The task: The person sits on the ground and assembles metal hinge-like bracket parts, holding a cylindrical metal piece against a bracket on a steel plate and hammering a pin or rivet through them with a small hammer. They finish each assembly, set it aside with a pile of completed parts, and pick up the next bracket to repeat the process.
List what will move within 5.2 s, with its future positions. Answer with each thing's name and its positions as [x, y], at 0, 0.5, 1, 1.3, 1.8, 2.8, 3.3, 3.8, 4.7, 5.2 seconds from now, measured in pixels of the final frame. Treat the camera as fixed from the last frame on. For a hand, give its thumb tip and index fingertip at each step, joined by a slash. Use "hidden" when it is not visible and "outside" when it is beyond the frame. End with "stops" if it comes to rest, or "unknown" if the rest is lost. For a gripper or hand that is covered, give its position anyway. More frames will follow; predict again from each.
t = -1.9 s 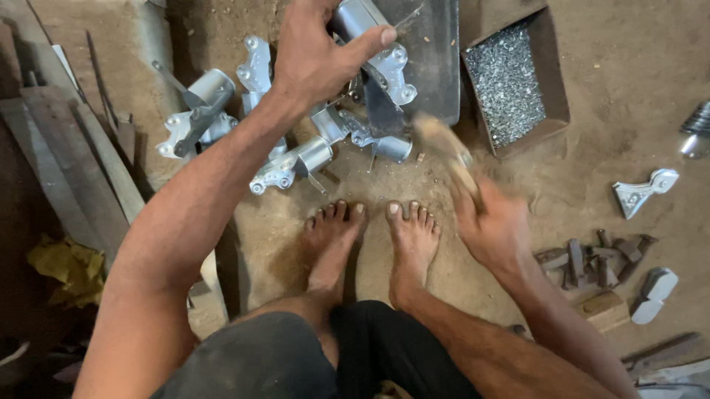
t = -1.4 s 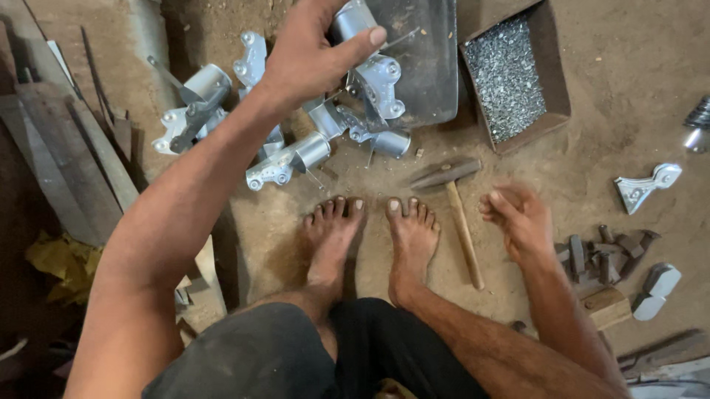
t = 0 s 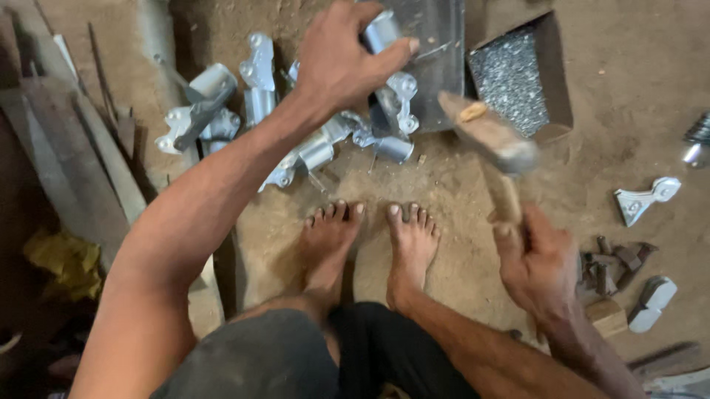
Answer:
small wooden-handled hammer: [499, 172] [465, 135] [606, 218] [459, 160] [453, 209] [454, 204] [479, 173] [499, 177] [467, 183] [458, 211]
silver bracket with cylinder: hidden hidden hidden hidden [343, 68] [392, 41] [395, 76] [396, 78] [394, 70] [382, 57]
left hand: [409, 47]/[388, 18] [408, 47]/[383, 12] [402, 36]/[378, 32] [402, 38]/[379, 36] outside [369, 59]/[373, 54] [369, 98]/[372, 89] [365, 103]/[369, 90] [364, 93]/[368, 80] [365, 73]/[366, 62]
right hand: [491, 221]/[497, 223] [483, 193]/[479, 192] [493, 217]/[506, 214] [459, 202]/[476, 203] [489, 207]/[489, 200] [449, 232]/[470, 217] [484, 234]/[493, 227] [479, 201]/[488, 193] [470, 219]/[479, 218] [486, 191]/[489, 192]

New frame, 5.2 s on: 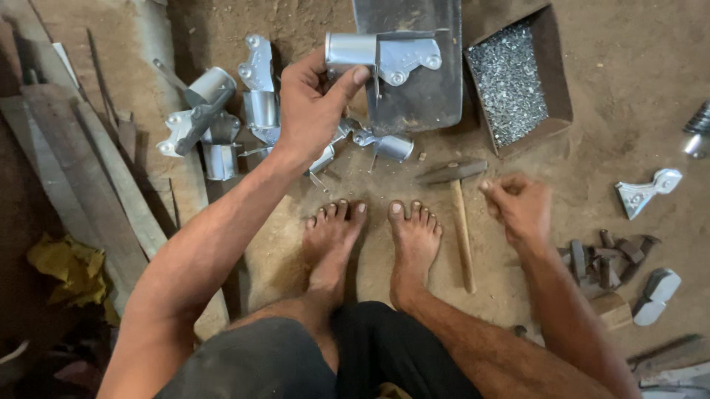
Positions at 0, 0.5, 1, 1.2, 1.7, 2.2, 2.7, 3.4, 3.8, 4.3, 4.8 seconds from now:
small wooden-handled hammer: [458, 205] [458, 205] [460, 199] [477, 201] [490, 116] [511, 143] [486, 118] [444, 207] [444, 207] [440, 203] [463, 135]
silver bracket with cylinder: [380, 55] [374, 49] [379, 52] [377, 52] [381, 66] [382, 67] [381, 63] [371, 33] [357, 37] [372, 51] [371, 51]
left hand: [364, 71]/[365, 60] [351, 60]/[353, 61] [360, 66]/[360, 61] [355, 65]/[356, 62] [360, 84]/[358, 70] [361, 84]/[358, 67] [360, 80]/[355, 65] outside/[360, 4] [351, 2]/[339, 16] [372, 30]/[357, 42] [372, 33]/[358, 35]
right hand: [487, 187]/[490, 188] [427, 104]/[429, 73] [462, 230]/[479, 217] [484, 243]/[496, 220] [496, 178]/[510, 188] [499, 193]/[512, 182] [468, 165]/[485, 162] [465, 181]/[472, 174] [441, 105]/[439, 97] [459, 242]/[469, 230] [480, 192]/[493, 201]

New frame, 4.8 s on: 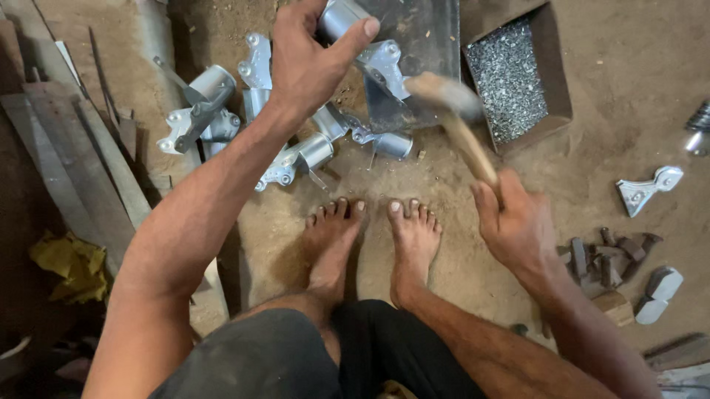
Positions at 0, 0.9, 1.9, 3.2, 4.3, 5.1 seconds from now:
small wooden-handled hammer: [463, 131] [492, 142] [458, 208] [472, 152] [460, 205] [460, 205]
silver bracket with cylinder: [371, 48] [374, 44] [352, 76] [377, 80] hidden hidden
silver bracket with cylinder: [327, 119] [327, 119] [327, 119] [327, 119] [327, 119] [327, 55]
left hand: [371, 29]/[357, 32] [374, 24]/[360, 27] [362, 55]/[345, 54] [388, 55]/[364, 61] unknown
right hand: [480, 188]/[493, 198] [472, 187]/[480, 189] [415, 120]/[434, 93] [484, 199]/[496, 195] [501, 129]/[508, 95] [553, 110]/[549, 105]

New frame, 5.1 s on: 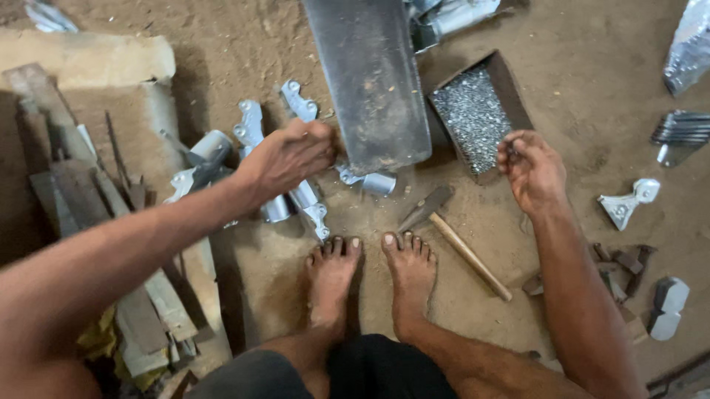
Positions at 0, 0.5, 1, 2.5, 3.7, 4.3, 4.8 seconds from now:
small wooden-handled hammer: [450, 235] [450, 235] [439, 224] [448, 176] [448, 208] [442, 245] [442, 245]
silver bracket with cylinder: [306, 116] [258, 98] [279, 54] [361, 123] [360, 115] [344, 112] [349, 119]
left hand: [306, 157]/[322, 145] [276, 145]/[292, 135] [240, 25]/[240, 53] [355, 138]/[356, 131] [351, 131]/[351, 123] [337, 123]/[338, 122] [340, 130]/[342, 127]
right hand: [516, 141]/[512, 137] [385, 141]/[386, 126] [448, 250]/[465, 232] [454, 213]/[465, 219] [452, 234]/[463, 238] [443, 180]/[445, 168] [441, 231]/[454, 219]

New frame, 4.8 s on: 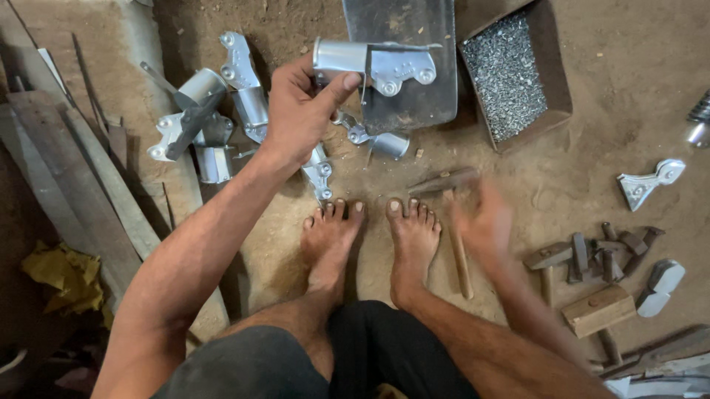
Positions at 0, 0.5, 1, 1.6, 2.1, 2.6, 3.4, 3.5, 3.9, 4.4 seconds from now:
small wooden-handled hammer: [455, 216] [498, 188] [536, 167] [496, 132] [561, 204] [465, 196] [465, 196] [465, 196] [464, 179] [460, 142]
silver bracket with cylinder: [372, 63] [380, 70] [378, 69] [378, 67] [377, 66] [393, 24] [379, 44] [377, 46] [371, 54] [373, 53]
left hand: [356, 78]/[358, 74] [361, 88]/[359, 73] [361, 85]/[357, 72] [362, 84]/[356, 70] [360, 80]/[355, 68] outside unknown
right hand: [452, 200]/[467, 189] [494, 237]/[505, 222] [504, 188]/[504, 193] [495, 194]/[500, 193] [475, 169]/[485, 175] [502, 183]/[501, 173] [416, 102]/[416, 86] [446, 119]/[447, 106] [469, 220]/[481, 216] [479, 203]/[492, 202]

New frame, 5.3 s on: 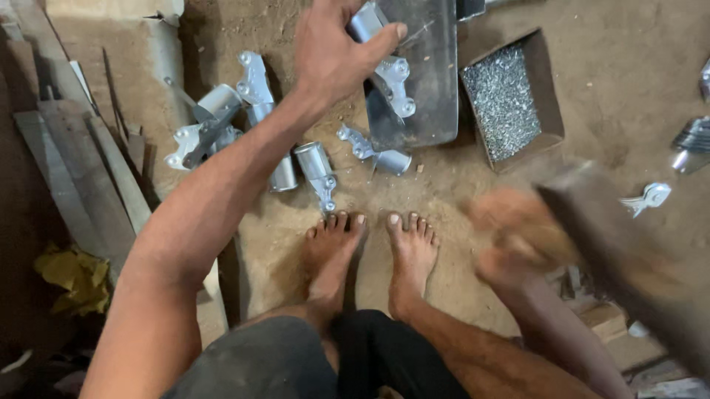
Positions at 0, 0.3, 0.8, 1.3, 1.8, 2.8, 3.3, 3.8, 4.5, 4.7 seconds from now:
small wooden-handled hammer: [588, 249] [473, 203] [455, 227] [455, 227] [471, 219] [494, 214] [450, 131] [499, 259] stops
silver bracket with cylinder: [385, 63] [385, 65] [365, 107] [364, 104] [382, 105] [378, 87] [375, 76] hidden hidden hidden
silver bracket with cylinder: [376, 154] [376, 154] [376, 154] [376, 154] [376, 154] [376, 154] [376, 154] [376, 154] [405, 118] [373, 37]
left hand: [399, 31]/[374, 28] [394, 35]/[378, 23] [376, 82]/[353, 91] [375, 76]/[350, 86] [395, 80]/[367, 82] [393, 63]/[371, 54] [396, 50]/[364, 48] outside [380, 110]/[366, 102] [338, 33]/[339, 41]
right hand: [481, 202]/[492, 198] [478, 222]/[486, 223] [456, 181]/[459, 172] [453, 163]/[457, 155] [480, 255]/[491, 244] [499, 229]/[512, 214] [451, 173]/[465, 177] [503, 215]/[505, 206] [445, 151]/[448, 142] [403, 118]/[409, 97]

